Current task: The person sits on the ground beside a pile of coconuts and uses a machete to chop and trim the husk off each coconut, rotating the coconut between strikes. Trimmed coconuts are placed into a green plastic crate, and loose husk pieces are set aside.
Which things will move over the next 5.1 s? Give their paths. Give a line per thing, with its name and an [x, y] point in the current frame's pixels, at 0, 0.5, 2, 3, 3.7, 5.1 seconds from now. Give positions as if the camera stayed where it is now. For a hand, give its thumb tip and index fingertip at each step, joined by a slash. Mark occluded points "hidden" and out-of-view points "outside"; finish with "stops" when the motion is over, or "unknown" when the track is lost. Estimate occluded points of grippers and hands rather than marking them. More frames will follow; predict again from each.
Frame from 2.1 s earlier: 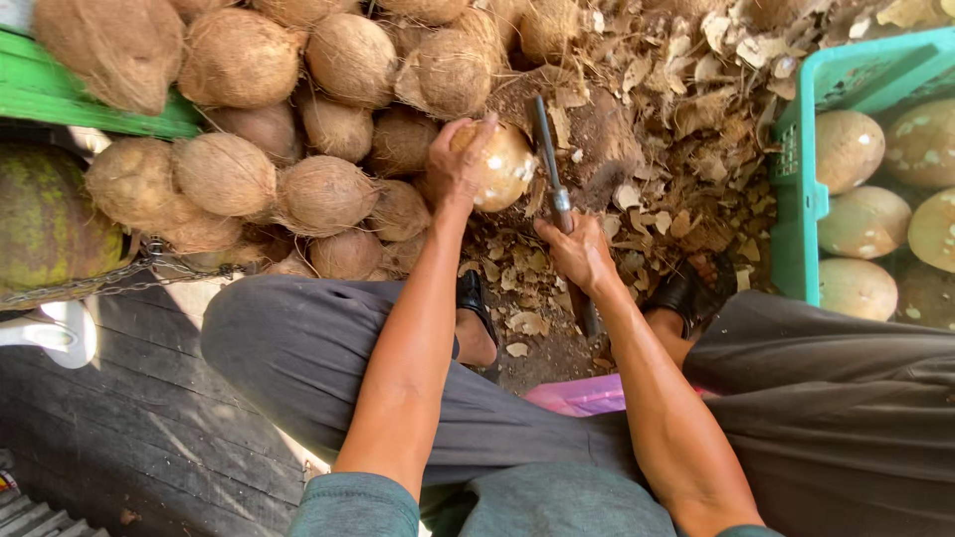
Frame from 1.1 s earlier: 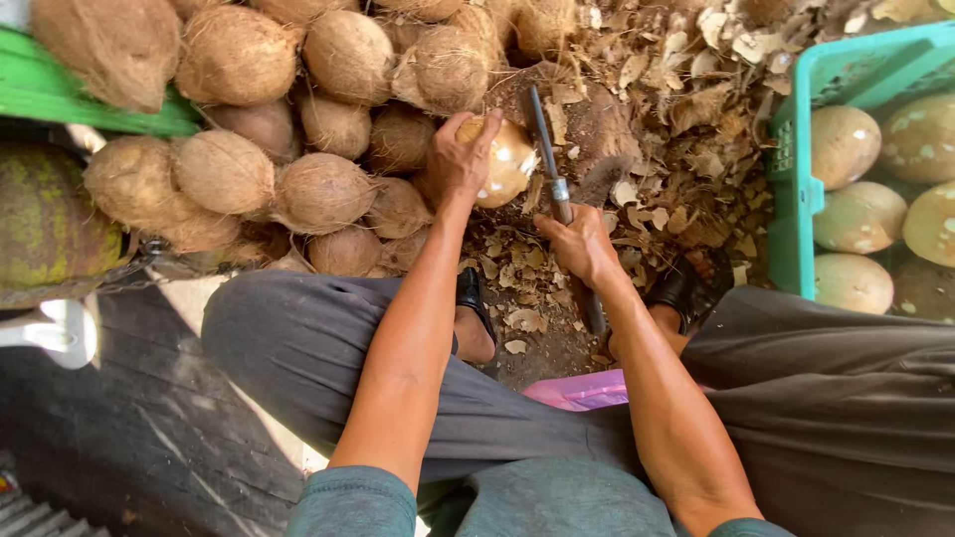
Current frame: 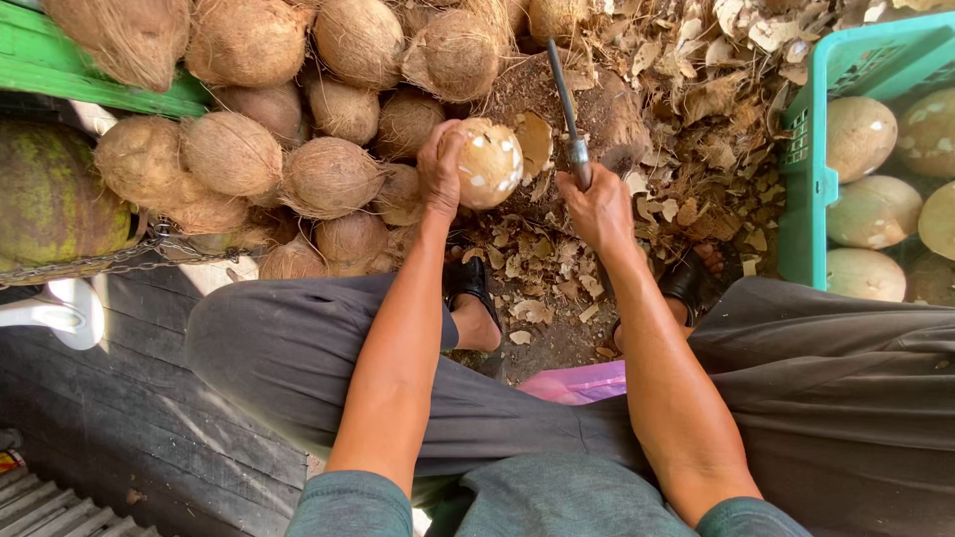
machete: [579, 154] [564, 156] [507, 171] [508, 131] [535, 192] [620, 144]
peeled coconut with white spots: [480, 163] [498, 161] [891, 161] [954, 142] stops
left hand: [462, 131]/[465, 119] [512, 143]/[480, 124] [851, 205]/outside [668, 116]/[684, 42] [344, 115]/[294, 64] unknown
right hand: [566, 175]/[573, 194] [569, 196]/[585, 165] [516, 212]/[531, 181] [515, 199]/[527, 178] [539, 226]/[551, 207] [614, 186]/[633, 164]

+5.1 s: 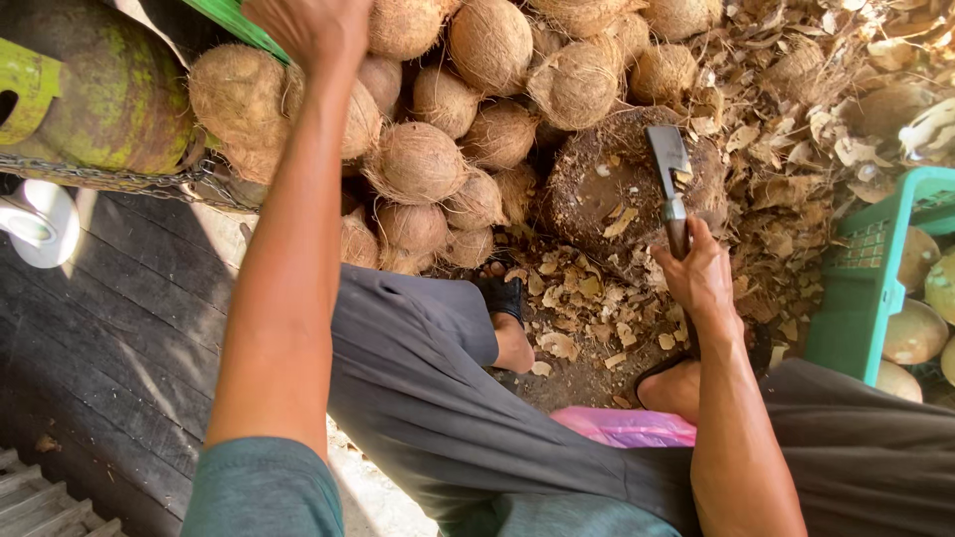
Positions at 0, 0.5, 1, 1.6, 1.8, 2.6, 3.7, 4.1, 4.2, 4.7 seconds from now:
machete: [675, 209] [648, 245] [617, 238] [798, 208] [782, 208] [686, 239] [674, 220] [673, 216] [664, 223] [684, 216]
brown hairy coconut: hidden outside outside [622, 187] [602, 188] [610, 182] [545, 166] [562, 181] [565, 185] [580, 181]
right hand: [660, 246]/[681, 230] [641, 281]/[652, 270] [621, 274]/[630, 254] [754, 233]/[769, 232] [728, 235]/[734, 242] [657, 251]/[656, 268] [644, 239]/[657, 261] [643, 238]/[652, 256] [636, 244]/[647, 263] [650, 233]/[661, 256]

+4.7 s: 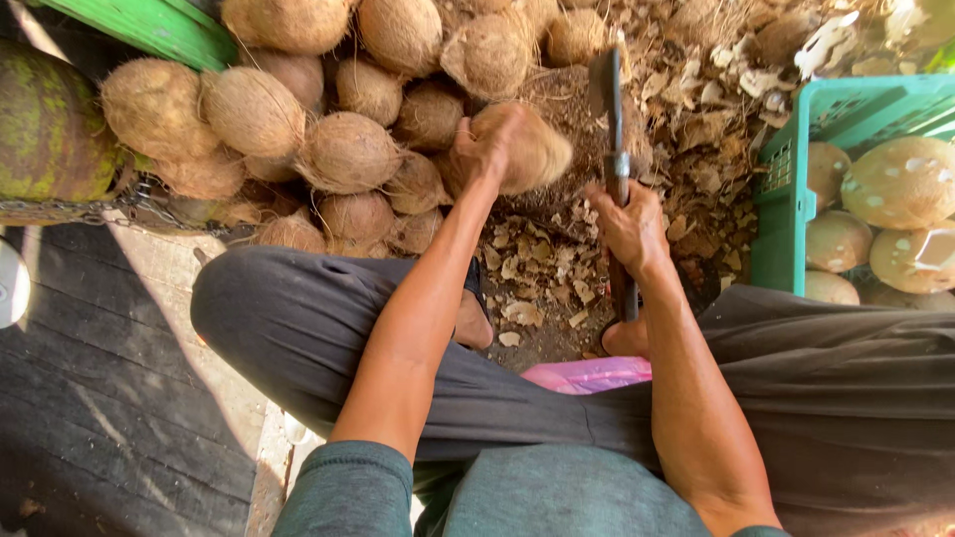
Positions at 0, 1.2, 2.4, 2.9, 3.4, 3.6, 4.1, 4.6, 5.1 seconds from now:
machete: [618, 167] [584, 202] [616, 188] [565, 207] [566, 202] [605, 187] [624, 165] [623, 162] [658, 186]
fibrous husk piece: hidden hidden [564, 165] [562, 160] [560, 155] [566, 163] [564, 163] [551, 161] [555, 184]
left hand: [516, 106]/[466, 116] [533, 119]/[476, 115] [535, 121]/[488, 108] [514, 123]/[487, 119] [502, 115]/[481, 115] [524, 113]/[491, 112] [522, 113]/[495, 116] [492, 115]/[468, 113] [521, 139]/[495, 125]
right hand: [590, 189]/[604, 209] [575, 208]/[581, 221] [575, 204]/[580, 219] [553, 221]/[558, 233] [551, 232]/[564, 242] [581, 208]/[591, 225] [578, 197]/[588, 218] [592, 184]/[596, 197] [641, 201]/[662, 198]

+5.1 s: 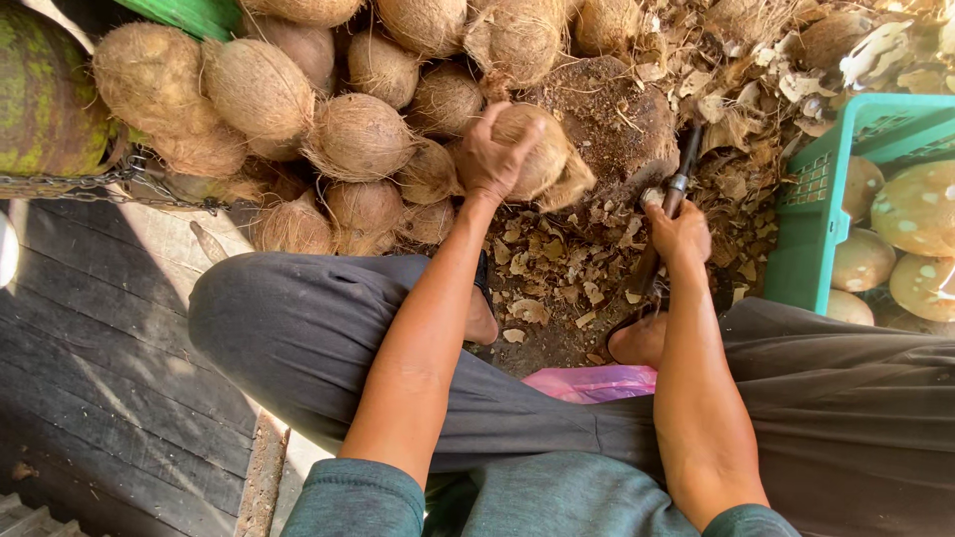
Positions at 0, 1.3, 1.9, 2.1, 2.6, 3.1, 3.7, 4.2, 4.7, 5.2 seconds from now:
machete: [676, 186] [634, 204] stops
brown hairy coconut: [524, 151] [535, 169] [531, 160] [527, 153] [523, 155] [512, 144] [521, 121] [520, 117] [520, 118] [447, 54]
fibrous husk piece: [570, 179] [696, 37] hidden hidden hidden hidden hidden hidden hidden hidden
tuft of husk fibers: hidden [566, 213] [571, 198] [573, 184] [556, 199] [544, 187] [558, 195] [610, 206] [692, 148] [637, 123]
left hand: [540, 130]/[512, 111] [562, 165]/[527, 126] [556, 146]/[521, 117] [541, 134]/[510, 112] [526, 135]/[506, 113] [544, 142]/[500, 103] [570, 143]/[499, 82] [551, 133]/[492, 77] [545, 108]/[479, 84] [439, 45]/[380, 28]
right hand: [657, 201]/[678, 199] [718, 43]/[707, 45] [654, 127]/[658, 116] [557, 197]/[586, 147] [554, 188]/[555, 179] [545, 189]/[551, 183] [548, 207]/[545, 199] [606, 227]/[605, 222] [685, 163]/[696, 131] [632, 160]/[657, 129]

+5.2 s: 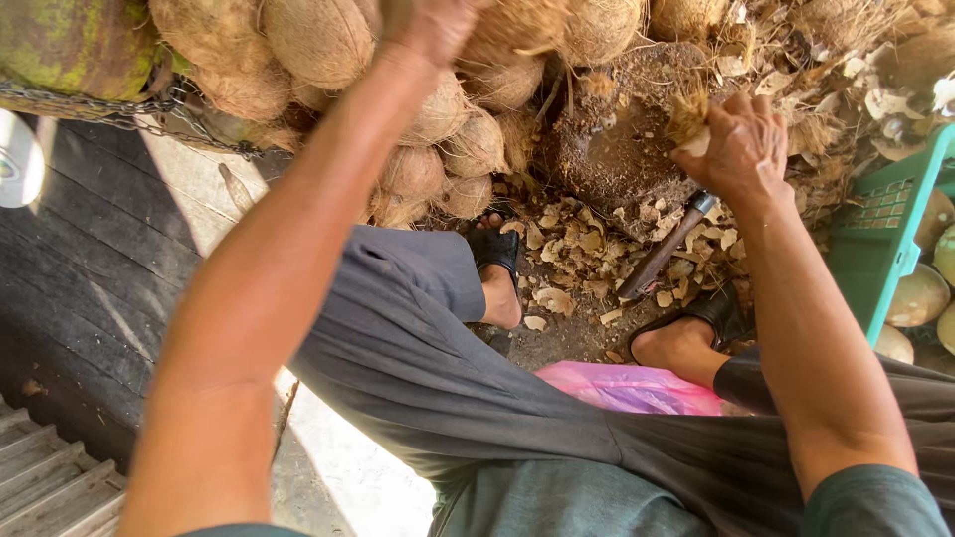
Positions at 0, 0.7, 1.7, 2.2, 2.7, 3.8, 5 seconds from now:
brown hairy coconut: [510, 18] [512, 18] [482, 19] [499, 7] [484, 1] [524, 61] [610, 120]
tuft of husk fibers: [692, 119] [684, 110] [617, 151] [645, 101] [700, 119] [523, 197] hidden
left hand: [506, 7]/outside [488, 20]/[427, 1] [465, 11]/outside [473, 8]/outside [474, 4]/outside [544, 29]/[508, 25] [649, 127]/[610, 70]
right hand: [681, 157]/[713, 128] [714, 104]/[707, 98] [638, 120]/[623, 109] [676, 70]/[656, 70] [726, 113]/[691, 108] [549, 183]/[532, 168] outside

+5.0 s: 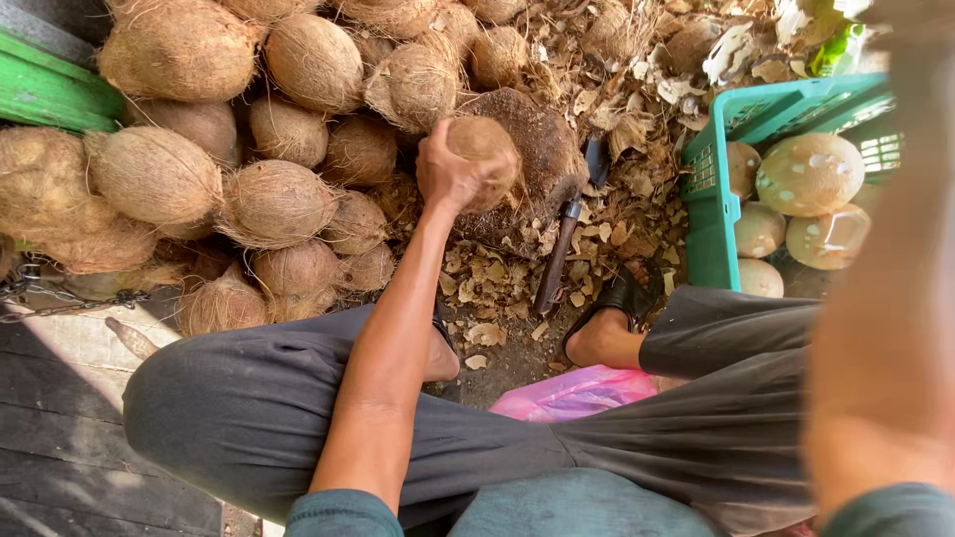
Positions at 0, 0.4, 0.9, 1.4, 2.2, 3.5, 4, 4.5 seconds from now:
machete: [571, 210] [571, 210] [580, 210] [687, 130] [583, 210] [539, 213] [530, 212] [542, 207]
brown hairy coconut: [477, 161] [470, 160] [452, 164] [464, 168] [480, 169] [469, 169] stops
left hand: [511, 159]/[463, 120] [487, 142]/[450, 113] [457, 124]/[431, 136] [446, 111]/[446, 144] [459, 112]/[457, 148] [450, 122]/[454, 158] [452, 124]/[456, 155] [451, 131]/[453, 156]
right hand: [808, 50]/[806, 42] [558, 218]/[579, 221] [547, 229]/[563, 230] [620, 161]/[623, 147] [556, 219]/[564, 224] [534, 227]/[538, 240] [525, 227]/[538, 245] [539, 227]/[550, 244]

